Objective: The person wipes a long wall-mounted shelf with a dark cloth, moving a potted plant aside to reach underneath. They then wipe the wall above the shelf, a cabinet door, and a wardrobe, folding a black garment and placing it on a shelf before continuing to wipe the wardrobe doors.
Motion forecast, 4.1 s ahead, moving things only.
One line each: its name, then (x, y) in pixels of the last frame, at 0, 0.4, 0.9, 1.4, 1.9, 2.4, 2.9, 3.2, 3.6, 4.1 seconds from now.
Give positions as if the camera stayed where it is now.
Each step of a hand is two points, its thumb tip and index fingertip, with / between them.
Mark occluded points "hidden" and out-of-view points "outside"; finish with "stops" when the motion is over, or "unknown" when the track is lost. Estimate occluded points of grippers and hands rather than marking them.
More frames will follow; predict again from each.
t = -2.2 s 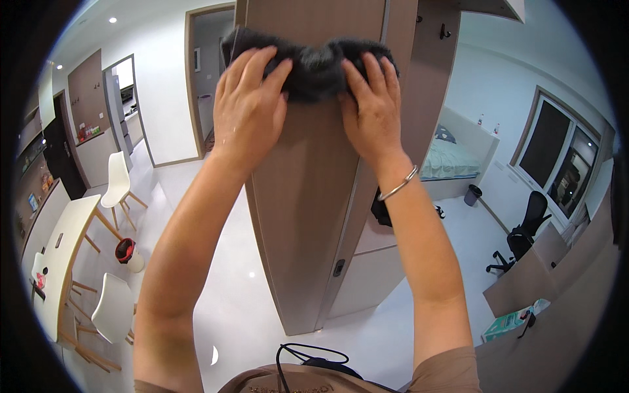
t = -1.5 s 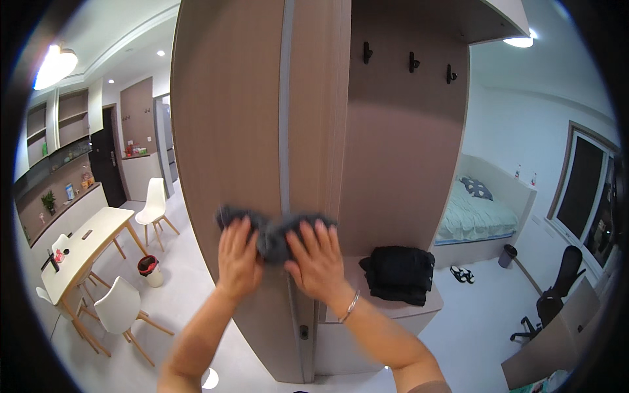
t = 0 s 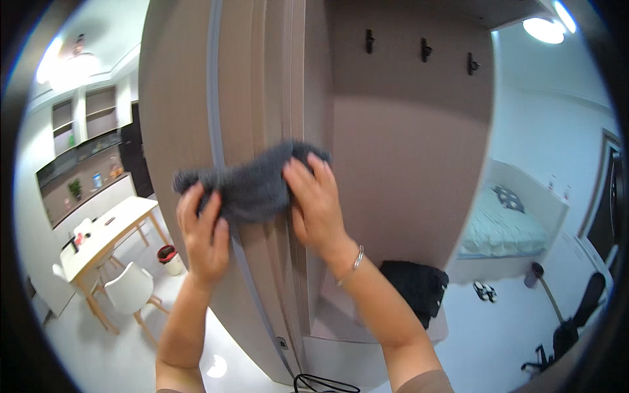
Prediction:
dark gray cleaning cloth: (254, 189) (248, 233) (255, 209) (275, 322) (279, 251) (300, 85) (304, 159) (308, 170) (298, 261) (309, 256)
left hand: (221, 227)/(216, 202) (226, 250)/(215, 221) (227, 237)/(220, 214) (259, 330)/(254, 325) (267, 261)/(270, 243) (294, 114)/(297, 82) (302, 176)/(305, 150) (303, 199)/(308, 171) (301, 290)/(298, 265) (316, 286)/(311, 265)
right hand: (299, 208)/(286, 175) (282, 238)/(270, 215) (289, 216)/(278, 191) (296, 314)/(290, 310) (297, 255)/(293, 237) (311, 104)/(312, 81) (319, 167)/(314, 151) (323, 177)/(318, 161) (305, 262)/(297, 250) (315, 253)/(315, 237)

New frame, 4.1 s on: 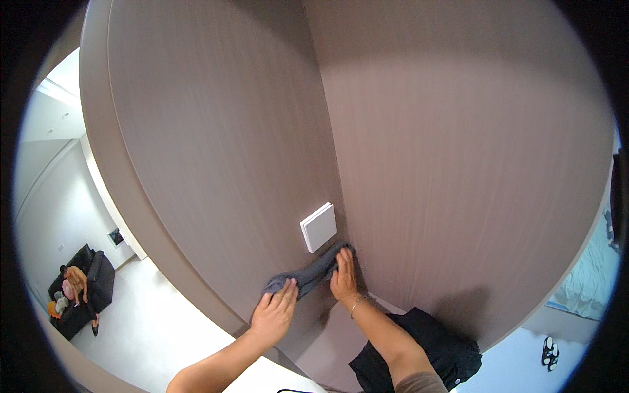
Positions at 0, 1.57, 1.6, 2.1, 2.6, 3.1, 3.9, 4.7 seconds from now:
dark gray cleaning cloth: (311, 274) (330, 320) (330, 319) (354, 322) (344, 320) (344, 320) (320, 309) (340, 328)
left hand: (290, 310)/(295, 287) (321, 351)/(317, 334) (321, 350)/(317, 333) (333, 352)/(335, 337) (325, 351)/(327, 336) (331, 353)/(329, 340) (314, 330)/(299, 321) (335, 354)/(321, 342)
right hand: (337, 269)/(339, 251) (362, 300)/(354, 298) (361, 299)/(354, 297) (389, 310)/(379, 305) (378, 310)/(367, 303) (376, 313)/(366, 306) (339, 297)/(333, 289) (356, 314)/(353, 308)

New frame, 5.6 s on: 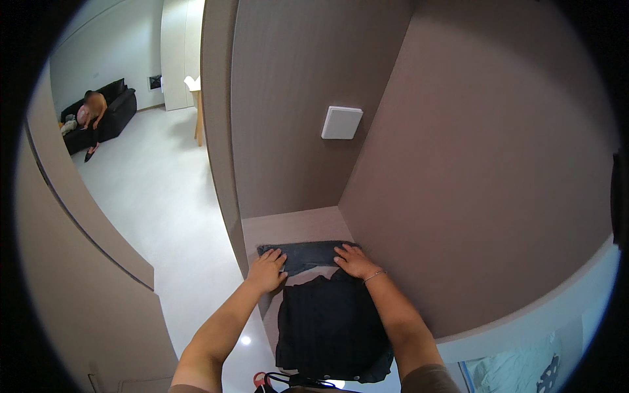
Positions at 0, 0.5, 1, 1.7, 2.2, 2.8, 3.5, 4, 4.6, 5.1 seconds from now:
dark gray cleaning cloth: (310, 254) (287, 255) (286, 225) (296, 262) (296, 262) stops
left hand: (284, 273)/(283, 254) (265, 275)/(268, 257) (263, 245)/(264, 228) (269, 285)/(270, 266) (270, 294)/(267, 274) (272, 294)/(269, 274) (272, 295)/(265, 275) (284, 326)/(286, 327) (292, 314)/(311, 322) (295, 327)/(304, 324)
right hand: (334, 257)/(335, 248) (304, 256)/(307, 247) (308, 229)/(311, 221) (323, 266)/(322, 253) (331, 264)/(327, 251) (337, 264)/(337, 252) (376, 316)/(383, 311) (376, 316)/(370, 322) (379, 317)/(361, 320) (374, 316)/(359, 319)

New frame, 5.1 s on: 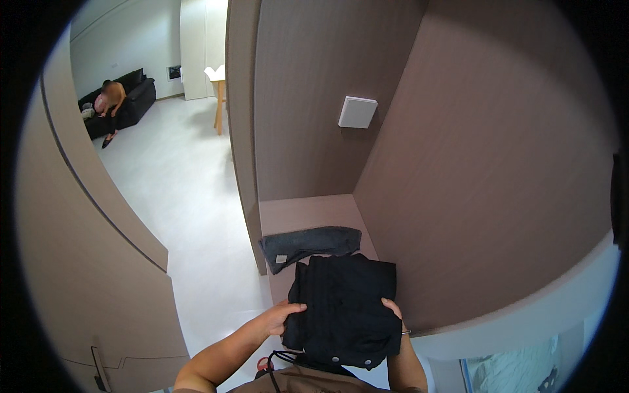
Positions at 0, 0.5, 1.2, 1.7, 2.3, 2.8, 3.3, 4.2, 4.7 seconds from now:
dark gray cleaning cloth: (310, 243) (310, 243) (310, 243) (310, 243) (310, 243) (310, 243) (310, 243) (313, 253) (329, 306)
folded black garment: (343, 309) (339, 318) (340, 317) (343, 313) (345, 306) (353, 229) (319, 191) (315, 197) (317, 219)
left hand: (306, 302)/(314, 302) (302, 314)/(308, 298) (301, 322)/(290, 301) (317, 322)/(310, 305) (308, 301)/(312, 299) (310, 219)/(314, 215) (283, 191)/(286, 190) (306, 276)/(315, 264) (323, 330)/(328, 317)
right hand: (382, 299)/(367, 301) (370, 314)/(373, 300) (337, 381)/(339, 345) (343, 361)/(340, 333) (362, 342)/(350, 322) (385, 248)/(368, 223) (345, 199)/(324, 184) (335, 197)/(317, 182) (339, 237)/(319, 223)

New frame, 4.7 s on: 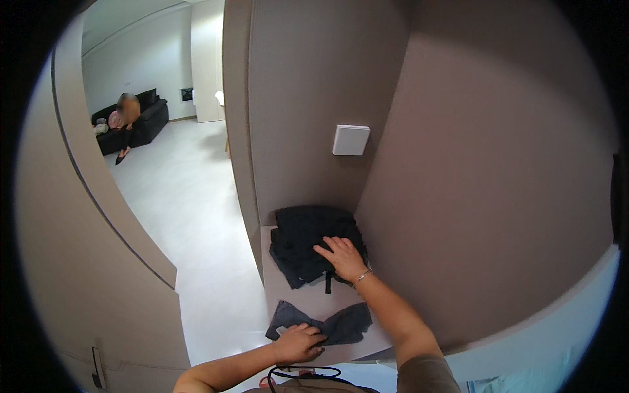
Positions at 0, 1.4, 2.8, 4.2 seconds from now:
dark gray cleaning cloth: (320, 326) (327, 297) (351, 359) (334, 364)
left hand: (318, 350)/(324, 337) (317, 318)/(315, 296) (316, 365)/(322, 345) (302, 367)/(314, 355)
right hand: (336, 261)/(316, 247) (346, 297)/(342, 285) (362, 348)/(364, 330) (364, 355)/(362, 342)

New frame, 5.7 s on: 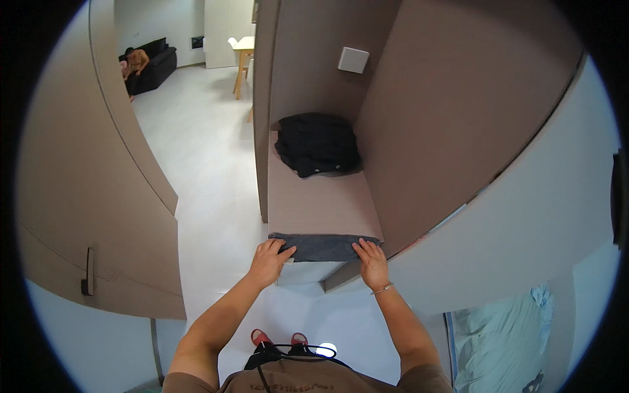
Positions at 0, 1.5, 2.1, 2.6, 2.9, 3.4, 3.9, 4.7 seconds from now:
dark gray cleaning cloth: (324, 248) (485, 241) (503, 212) (515, 211) (551, 173) (557, 137) (584, 75) (540, 117)
left hand: (282, 258)/(295, 249) (448, 213)/(448, 201) (471, 182)/(479, 164) (481, 179)/(493, 175) (528, 139)/(542, 140) (535, 129)/(555, 106) unknown
right hand: (363, 256)/(355, 244) (511, 267)/(521, 260) (526, 225)/(532, 221) (535, 215)/(541, 211) (565, 186)/(569, 185) (556, 168)/(572, 156) (585, 104)/(592, 87) (538, 148)/(552, 123)

